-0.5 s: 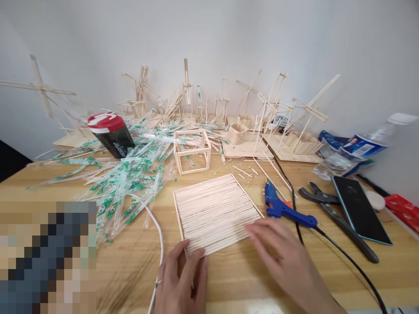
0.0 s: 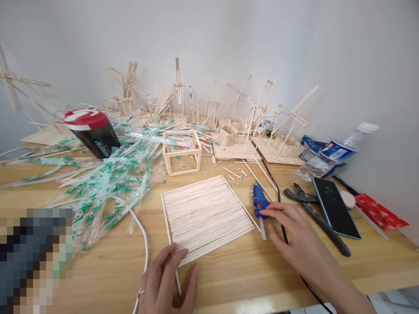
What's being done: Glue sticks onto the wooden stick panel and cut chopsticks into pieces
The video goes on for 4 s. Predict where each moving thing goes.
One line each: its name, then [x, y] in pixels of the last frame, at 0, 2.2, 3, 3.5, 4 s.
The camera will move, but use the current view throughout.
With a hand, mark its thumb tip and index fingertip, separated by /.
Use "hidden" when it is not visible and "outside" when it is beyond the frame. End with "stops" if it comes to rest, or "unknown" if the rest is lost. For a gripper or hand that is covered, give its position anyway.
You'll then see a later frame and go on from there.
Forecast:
blue hot glue gun: [264, 205] [264, 205] [267, 208] [277, 206] [266, 256]
left hand: [191, 267]/[184, 251] [224, 305]/[224, 283] [215, 275]/[210, 256] stops
right hand: [272, 223]/[261, 213] [253, 230]/[253, 235] [280, 224]/[270, 207] [277, 214]/[272, 208] [257, 261]/[258, 275]

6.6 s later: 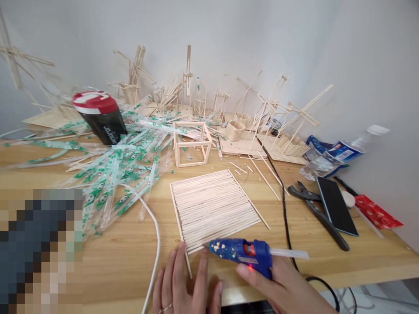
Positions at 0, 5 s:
blue hot glue gun: [245, 252] [282, 210]
right hand: [236, 261]/[223, 258] [212, 274]/[208, 286]

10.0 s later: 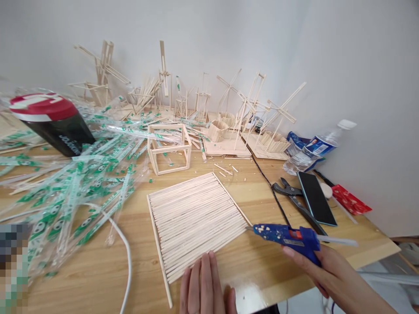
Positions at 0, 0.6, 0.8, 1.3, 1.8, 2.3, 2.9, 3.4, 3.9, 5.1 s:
blue hot glue gun: [291, 238] [267, 241] [265, 241] [235, 243] [202, 256] [262, 233] [249, 238] [206, 258] [233, 243] [258, 212]
left hand: [219, 281]/[214, 254] [220, 282]/[212, 258] [222, 284]/[216, 260] [219, 289]/[214, 264] [221, 290]/[215, 266] [220, 289]/[216, 262] [220, 288]/[216, 262] [220, 290]/[217, 268] [219, 289]/[216, 264] [220, 292]/[222, 260]
right hand: [284, 248]/[297, 271] [261, 252]/[248, 236] [259, 252]/[245, 236] [231, 257]/[227, 257] [198, 273]/[202, 270] [257, 240]/[278, 259] [246, 251]/[244, 253] [204, 276]/[202, 276] [230, 257]/[231, 261] [246, 224]/[247, 213]

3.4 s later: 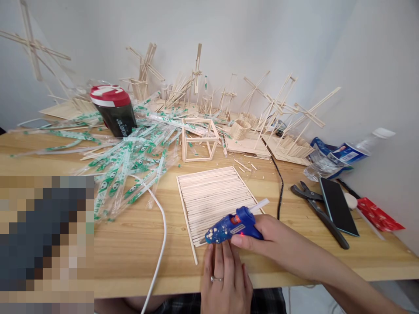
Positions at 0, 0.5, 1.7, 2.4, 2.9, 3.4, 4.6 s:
blue hot glue gun: [232, 227] [255, 221] [275, 205] [281, 236] [283, 231] [301, 229] [287, 235]
left hand: [238, 260]/[235, 244] [237, 259]/[235, 240] [237, 264]/[239, 239] [238, 266]/[238, 237] [237, 263]/[238, 238] [235, 262]/[238, 239] [241, 260]/[241, 236]
right hand: [232, 238]/[226, 242] [252, 231]/[250, 238] [264, 213]/[264, 206] [274, 240]/[262, 228] [276, 232]/[263, 225] [290, 229]/[278, 229] [278, 237]/[265, 231]

